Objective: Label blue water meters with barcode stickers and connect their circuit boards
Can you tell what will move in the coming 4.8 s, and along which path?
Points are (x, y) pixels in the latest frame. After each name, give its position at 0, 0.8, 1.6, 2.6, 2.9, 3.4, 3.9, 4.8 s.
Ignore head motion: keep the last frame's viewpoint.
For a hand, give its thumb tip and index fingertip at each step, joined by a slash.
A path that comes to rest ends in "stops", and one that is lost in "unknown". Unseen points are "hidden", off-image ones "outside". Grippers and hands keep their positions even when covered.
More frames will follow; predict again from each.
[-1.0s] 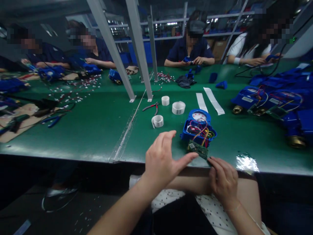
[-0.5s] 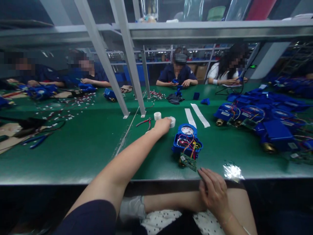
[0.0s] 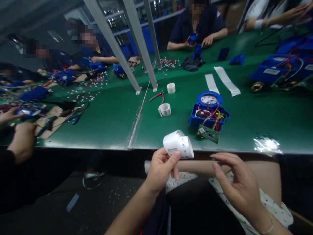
white roll of barcode labels: (178, 145) (195, 161) (200, 166) (189, 161) (192, 162) (177, 91) (184, 92) (184, 93)
small barcode sticker: hidden hidden hidden hidden hidden (252, 169) (248, 148) (302, 69)
left hand: (180, 152)/(181, 154) (198, 174)/(198, 171) (205, 177)/(202, 171) (196, 174)/(200, 170) (198, 178)/(203, 168) (184, 100)/(180, 102) (186, 96)/(187, 87) (200, 126)/(211, 113)
right hand: (215, 166)/(215, 157) (212, 181)/(210, 179) (208, 184)/(209, 182) (209, 171)/(211, 164) (213, 173)/(211, 165) (258, 171)/(253, 170) (245, 164)/(255, 153) (260, 100)/(303, 74)

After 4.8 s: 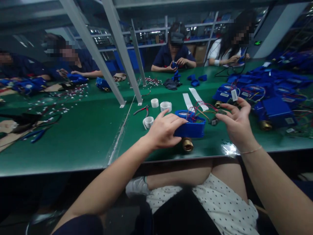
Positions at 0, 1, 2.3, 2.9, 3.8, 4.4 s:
blue water meter with wired circuit board: (188, 127) (192, 130) (192, 142) (241, 129) (247, 125) (255, 115)
small barcode sticker: (234, 95) (192, 123) (196, 152) hidden hidden hidden
left hand: (179, 135)/(186, 124) (183, 137)/(190, 123) (185, 158)/(192, 149) (228, 136)/(237, 134) (240, 131)/(247, 130) (252, 122)/(257, 121)
right hand: (217, 115)/(237, 99) (199, 121)/(200, 123) (207, 148)/(216, 136) (262, 152)/(285, 148) (312, 130)/(280, 134) (301, 140)/outside

